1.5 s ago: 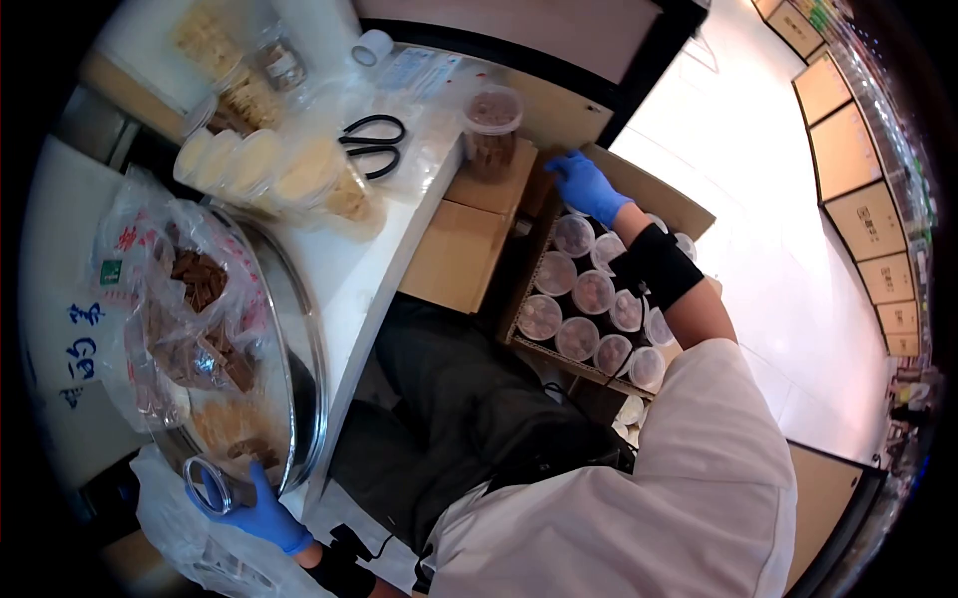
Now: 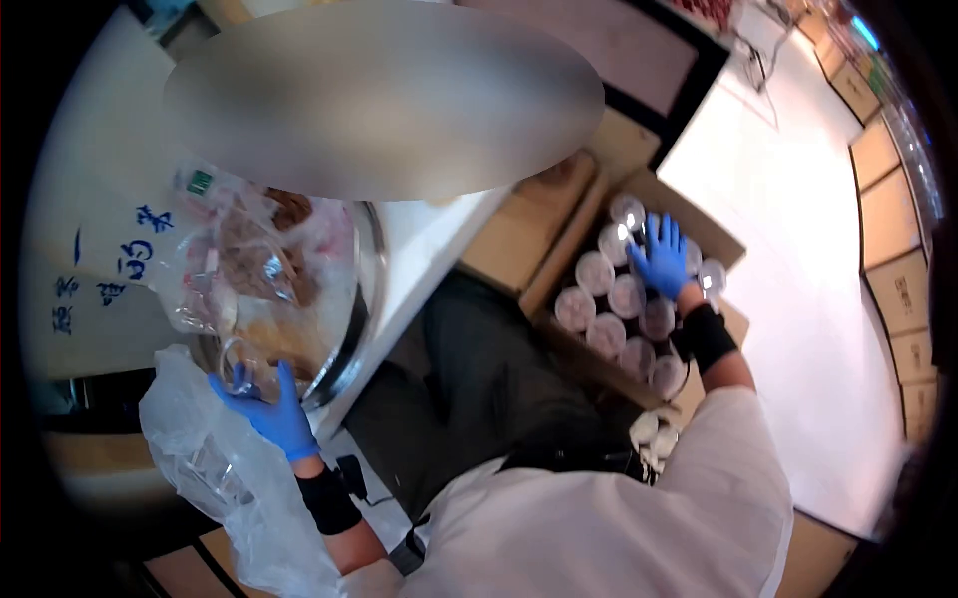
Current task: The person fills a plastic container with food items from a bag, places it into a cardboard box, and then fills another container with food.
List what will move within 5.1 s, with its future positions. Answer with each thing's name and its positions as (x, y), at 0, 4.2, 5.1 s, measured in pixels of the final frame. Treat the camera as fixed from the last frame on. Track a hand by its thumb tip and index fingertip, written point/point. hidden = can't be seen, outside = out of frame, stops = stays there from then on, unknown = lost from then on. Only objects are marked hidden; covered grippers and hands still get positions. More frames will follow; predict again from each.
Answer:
left hand: (282, 364)/(214, 369) (286, 376)/(216, 389) (258, 381)/(219, 379)
right hand: (629, 245)/(650, 210) (604, 355)/(611, 339) (603, 354)/(611, 339)

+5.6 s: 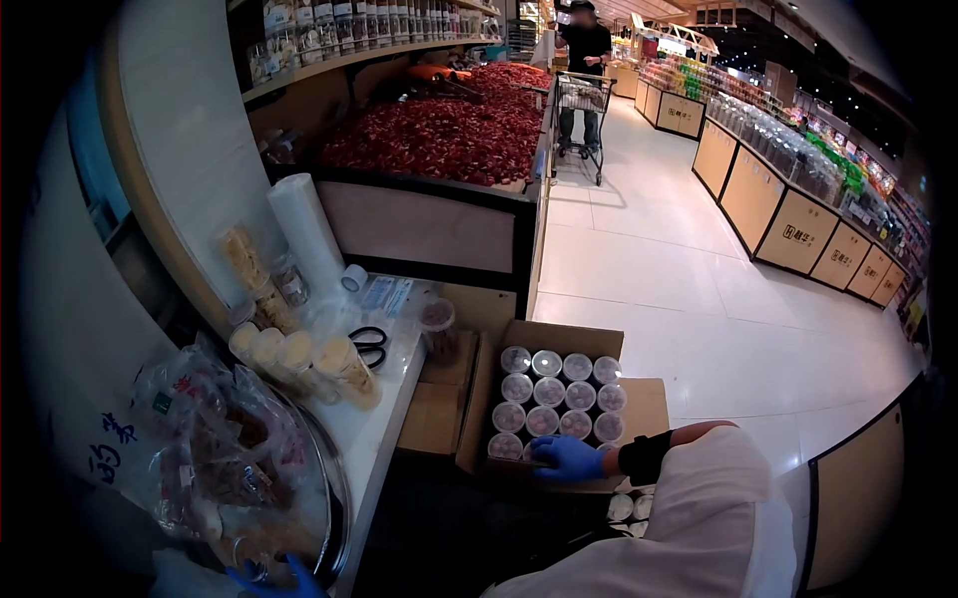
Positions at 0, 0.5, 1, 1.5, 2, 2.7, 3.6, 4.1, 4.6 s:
clear plastic jar: (263, 562) (264, 563) (265, 568) (263, 561) (263, 561) (260, 563) (257, 538) stops
left hand: (279, 561)/(231, 568) (286, 558)/(233, 568) (284, 555)/(230, 560) (285, 556)/(228, 566) (287, 555)/(226, 566) (283, 557)/(227, 567) (278, 547)/(228, 525) stops
right hand: (539, 470)/(539, 455) (539, 469)/(541, 457) (515, 475)/(500, 453) outside unknown

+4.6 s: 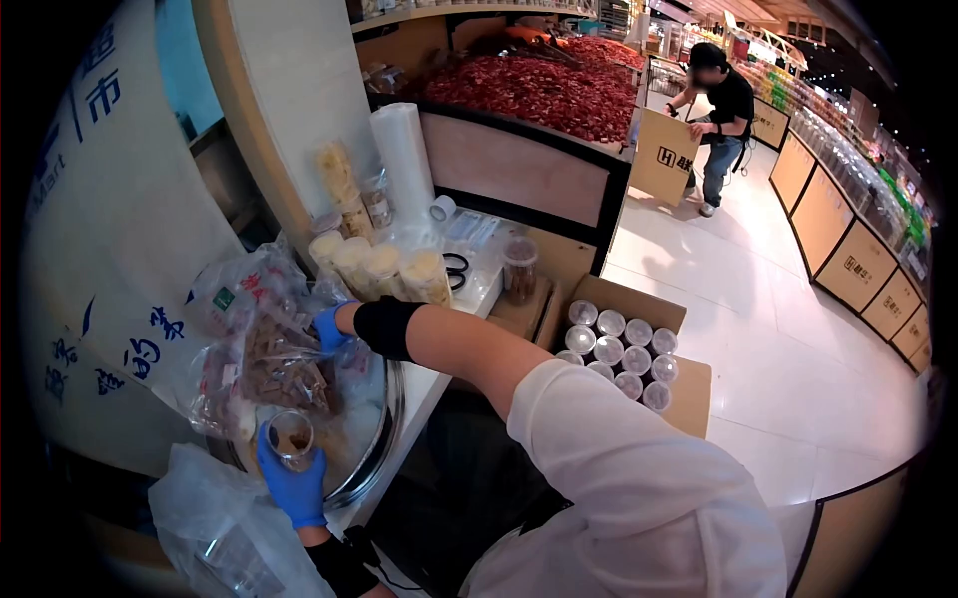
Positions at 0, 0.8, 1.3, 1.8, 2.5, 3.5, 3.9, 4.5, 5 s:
right hand: (325, 349)/(324, 338) (315, 347)/(300, 332) (317, 341)/(307, 333) (282, 365)/(276, 361) (310, 447)/(305, 441) (342, 432)/(320, 456) (342, 439)/(312, 458) (322, 430)/(292, 444) (311, 350)/(307, 347)

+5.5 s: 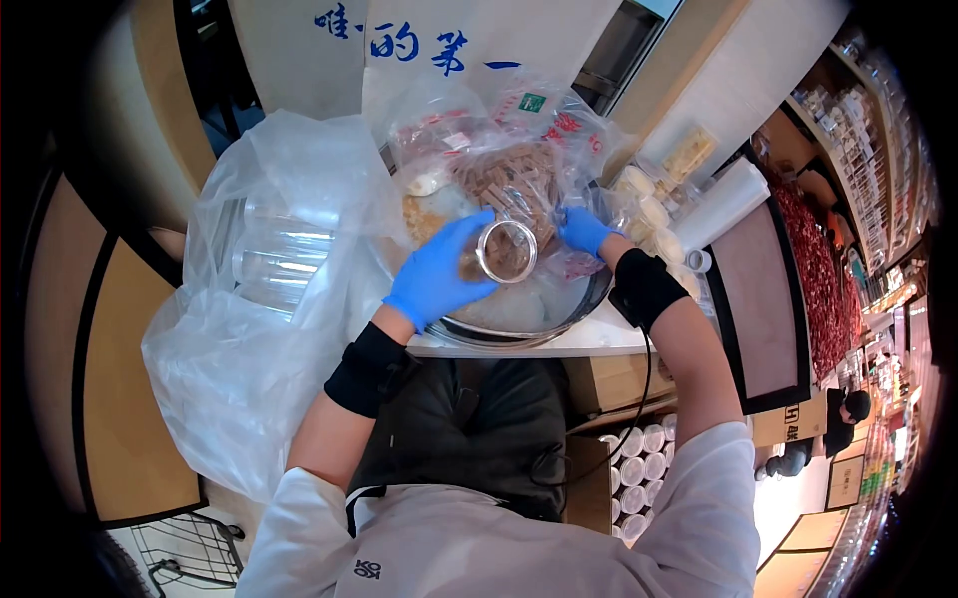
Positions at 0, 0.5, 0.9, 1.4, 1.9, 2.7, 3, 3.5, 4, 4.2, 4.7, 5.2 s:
clear plastic jar: (498, 253) (499, 266) (499, 264) (498, 264) (495, 266) (493, 266) (494, 266) (495, 260) (493, 262) (493, 265) (497, 275) (489, 276)
second bunch of brown sticks: hidden hidden hidden hidden hidden hidden hidden (588, 188) (513, 260) (515, 258) hidden hidden
left hand: (492, 283)/(493, 218) (484, 285)/(499, 226) (484, 284)/(499, 223) (485, 283)/(497, 223) (489, 289)/(502, 231) (486, 289)/(499, 226) (488, 291)/(499, 228) (489, 278)/(492, 221) (488, 286)/(486, 224) (487, 290)/(487, 228) (484, 299)/(496, 240) (474, 299)/(490, 245)
right hand: (551, 222)/(555, 215) (553, 217)/(559, 217) (553, 224)/(553, 223) (553, 203)/(553, 203) (552, 220)/(545, 204) (548, 197)/(550, 196) (548, 204)/(549, 198) (577, 193)/(578, 185) (523, 253)/(512, 241) (513, 263)/(505, 248) (515, 295)/(496, 281) (505, 302)/(483, 292)

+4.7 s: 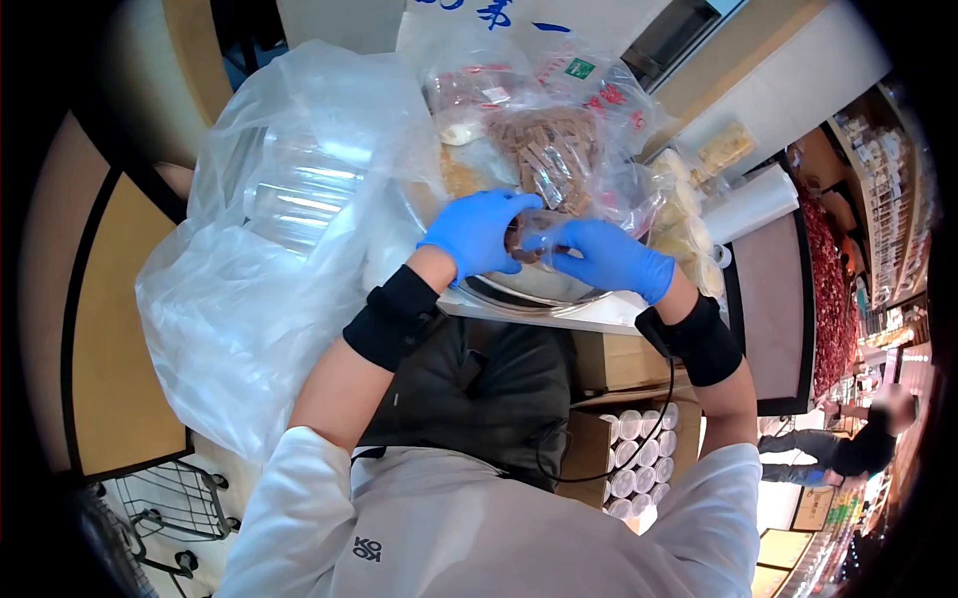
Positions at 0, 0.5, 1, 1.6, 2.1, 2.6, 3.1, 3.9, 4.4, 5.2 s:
right hand: (551, 259)/(533, 242) (540, 265)/(517, 252) (549, 249)/(526, 227) (541, 255)/(522, 244) (546, 246)/(522, 229) (552, 247)/(541, 238) (551, 256)/(548, 255) (567, 241)/(553, 231) (569, 281)/(523, 234) (560, 279)/(522, 231)

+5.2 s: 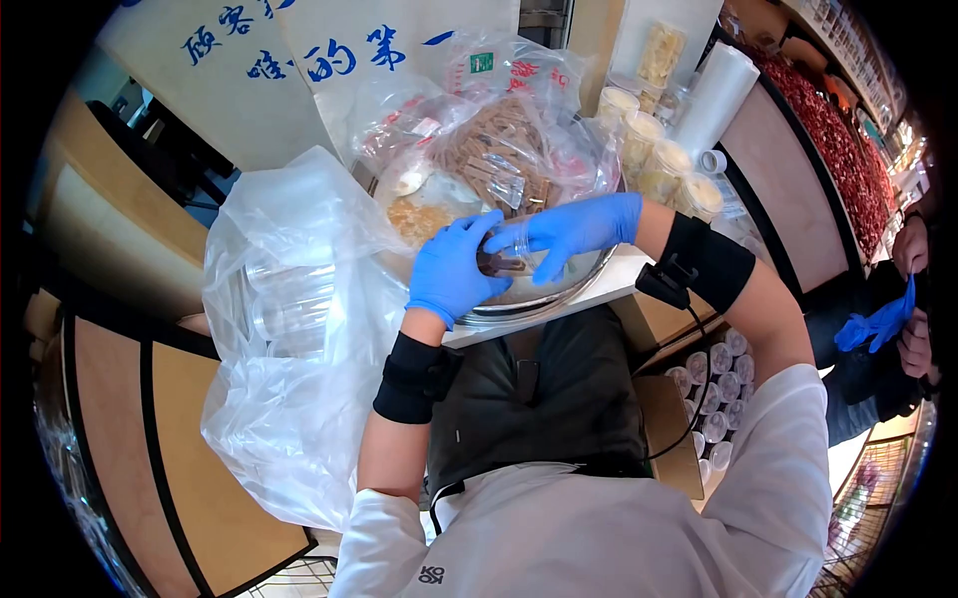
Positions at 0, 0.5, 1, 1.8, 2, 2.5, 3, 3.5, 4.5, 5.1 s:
right hand: (539, 277)/(488, 248) (546, 301)/(491, 264) (561, 305)/(524, 267) (546, 308)/(488, 261) (537, 310)/(481, 260) (566, 156)/(563, 152) (552, 165)/(557, 165) (522, 172)/(557, 186) (539, 150)/(542, 141) (683, 132)/(662, 119)

